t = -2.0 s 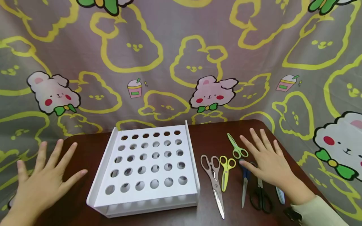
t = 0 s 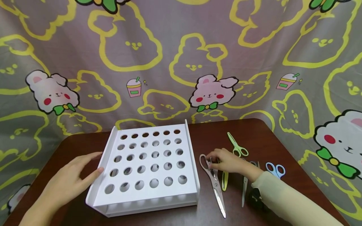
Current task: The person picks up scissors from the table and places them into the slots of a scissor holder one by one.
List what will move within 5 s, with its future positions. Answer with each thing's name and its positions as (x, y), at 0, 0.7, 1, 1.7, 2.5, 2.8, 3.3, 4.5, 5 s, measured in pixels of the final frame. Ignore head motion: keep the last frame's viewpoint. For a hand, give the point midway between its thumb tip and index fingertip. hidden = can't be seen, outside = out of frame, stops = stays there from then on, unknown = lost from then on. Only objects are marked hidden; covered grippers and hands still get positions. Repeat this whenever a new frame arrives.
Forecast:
large taupe kitchen scissors: (215, 181) (214, 182) (215, 182) (222, 179) (223, 184) (226, 186) (224, 185) stops
right hand: (207, 163) (204, 163) (203, 162) (207, 163) (209, 161) (212, 160) (216, 156) (217, 151) (218, 149)

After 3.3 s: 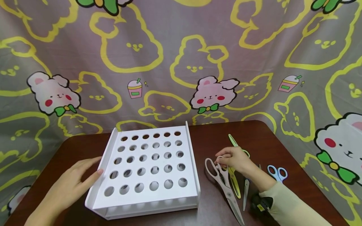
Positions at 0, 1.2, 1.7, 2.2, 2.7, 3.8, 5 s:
large taupe kitchen scissors: (225, 188) (224, 187) (223, 187) (213, 187) (197, 178) (175, 156) (167, 179)
right hand: (217, 158) (218, 154) (219, 151) (214, 150) (202, 141) (188, 120) (164, 155)

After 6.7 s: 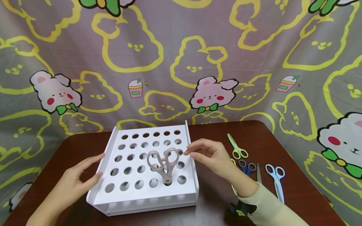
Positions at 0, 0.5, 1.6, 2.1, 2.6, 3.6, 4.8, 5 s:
yellow craft scissors: (232, 181) (232, 181) (230, 174) (229, 173) (229, 176) (229, 177) (231, 172) (230, 170)
right hand: (189, 152) (215, 149) (227, 160) (225, 164) (223, 167) (223, 169) (225, 163) (226, 161)

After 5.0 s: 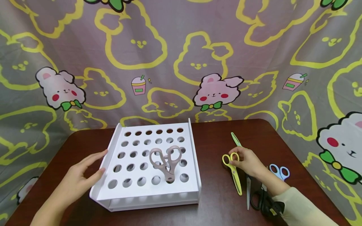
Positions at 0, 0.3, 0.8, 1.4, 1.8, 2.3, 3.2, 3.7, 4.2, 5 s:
yellow craft scissors: (234, 169) (233, 168) (229, 167) (224, 168) (221, 169) (214, 176) (174, 178) (151, 180) (141, 175) (141, 175)
right hand: (230, 159) (230, 158) (227, 156) (221, 156) (220, 156) (212, 163) (173, 168) (149, 174) (138, 170) (136, 176)

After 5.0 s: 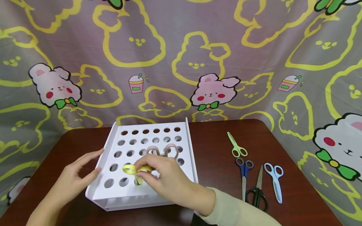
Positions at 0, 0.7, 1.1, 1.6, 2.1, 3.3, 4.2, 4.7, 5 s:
yellow craft scissors: (138, 174) (134, 181) (135, 176) stops
right hand: (134, 174) (132, 180) (139, 183) (162, 182) (205, 162) (243, 158) (241, 167) (234, 166) (233, 166)

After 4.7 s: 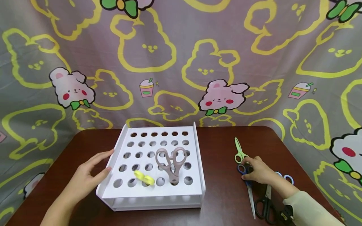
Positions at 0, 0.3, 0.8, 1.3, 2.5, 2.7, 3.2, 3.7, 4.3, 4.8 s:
dark blue-handled scissors: (248, 181) (248, 181) (247, 180) (244, 178) (244, 169) (243, 167) (238, 159) (233, 150) (234, 138) (225, 129)
left hand: (113, 159) (114, 159) (114, 160) (113, 159) (113, 162) (113, 167) (114, 172) (111, 171) stops
right hand: (242, 172) (240, 172) (241, 170) (238, 166) (240, 155) (240, 153) (236, 145) (233, 136) (238, 122) (231, 111)

